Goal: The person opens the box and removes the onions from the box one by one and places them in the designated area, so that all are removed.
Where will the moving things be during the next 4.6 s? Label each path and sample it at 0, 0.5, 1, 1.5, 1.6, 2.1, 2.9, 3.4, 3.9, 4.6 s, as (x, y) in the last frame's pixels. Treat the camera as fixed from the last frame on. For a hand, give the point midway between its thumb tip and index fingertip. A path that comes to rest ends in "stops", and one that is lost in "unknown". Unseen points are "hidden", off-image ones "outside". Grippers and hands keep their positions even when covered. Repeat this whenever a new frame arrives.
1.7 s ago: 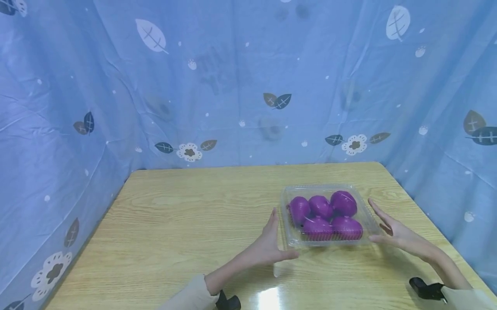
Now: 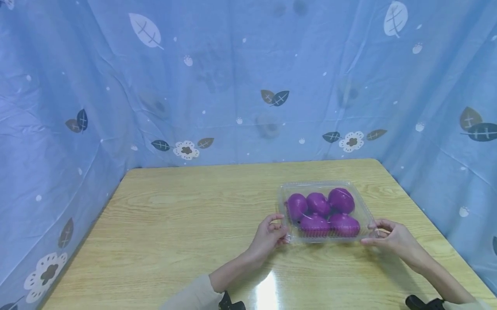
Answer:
clear plastic clamshell box: (325, 213) (324, 212) (324, 212) (325, 212) (325, 212) (327, 213) (328, 212) (330, 213) (331, 212) (339, 204)
left hand: (287, 224) (287, 223) (287, 223) (291, 227) (290, 228) (296, 233) (297, 239) (294, 223) (294, 190) (300, 149)
right hand: (368, 236) (374, 233) (375, 226) (374, 228) (375, 230) (376, 232) (377, 231) (381, 229) (379, 242) (398, 257)

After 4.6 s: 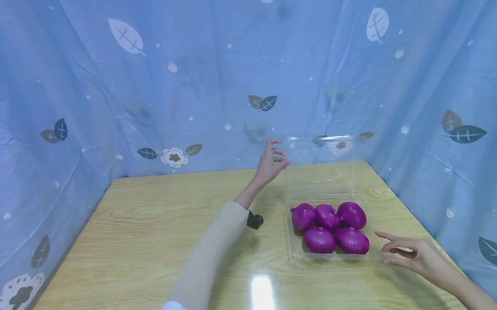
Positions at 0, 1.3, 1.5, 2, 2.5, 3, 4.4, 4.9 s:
left hand: (289, 154) (287, 182) (288, 182) (303, 219) (311, 231) (318, 217) stops

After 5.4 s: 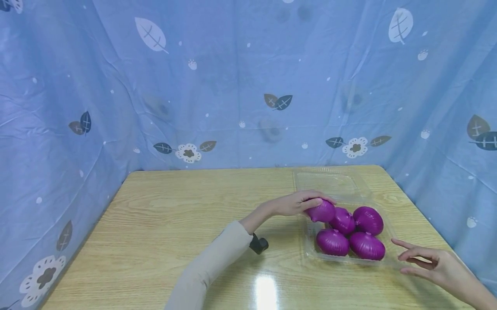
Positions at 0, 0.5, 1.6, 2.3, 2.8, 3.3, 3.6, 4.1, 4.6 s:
purple onion: (320, 210) (322, 216) (313, 205) (304, 204) (285, 185) (273, 174) (273, 178) (273, 183) (275, 183)
left hand: (331, 205) (333, 220) (325, 206) (314, 209) (293, 188) (281, 176) (280, 177) (280, 183) (281, 185)

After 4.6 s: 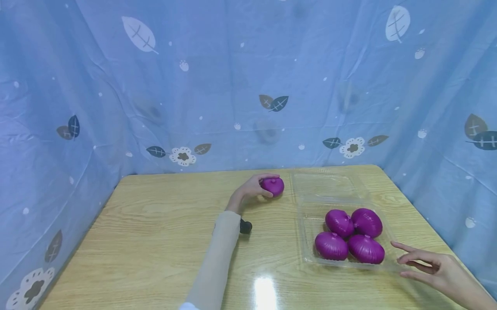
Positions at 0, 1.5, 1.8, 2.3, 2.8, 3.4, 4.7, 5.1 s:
left hand: (277, 187) (259, 184) (261, 192) (280, 216) (312, 237) (331, 242) (338, 257) (341, 254)

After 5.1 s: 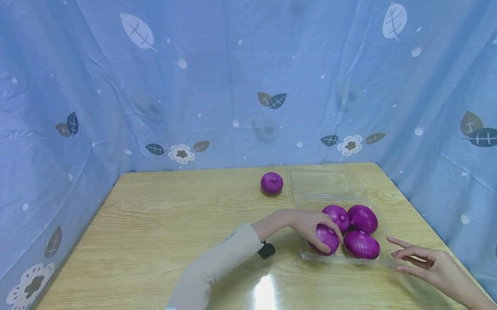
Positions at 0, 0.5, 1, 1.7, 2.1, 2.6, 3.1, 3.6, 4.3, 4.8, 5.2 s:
purple onion: (324, 239) (325, 228) (304, 225) (274, 218) (267, 214) (269, 215) (271, 215) stops
left hand: (338, 250) (339, 236) (318, 231) (286, 223) (279, 218) (281, 219) (280, 217) (277, 218) (274, 215) (273, 213) (271, 210)

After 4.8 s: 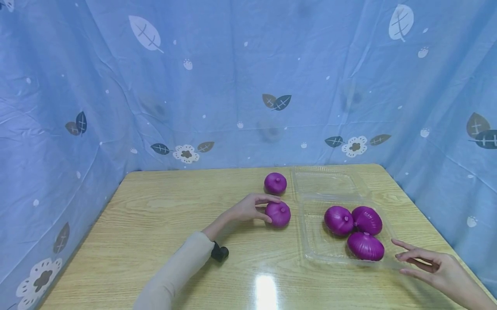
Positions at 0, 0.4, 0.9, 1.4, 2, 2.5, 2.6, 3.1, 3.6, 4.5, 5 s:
purple onion: (339, 220) (339, 220) (339, 220) (339, 220) (339, 220) (339, 220) (339, 220) (339, 222) (340, 223) (338, 217) (328, 220)
left hand: (277, 214) (275, 210) (276, 215) (303, 228) (333, 225) (343, 224) (344, 221) (356, 215) (347, 224) (349, 218) (339, 223)

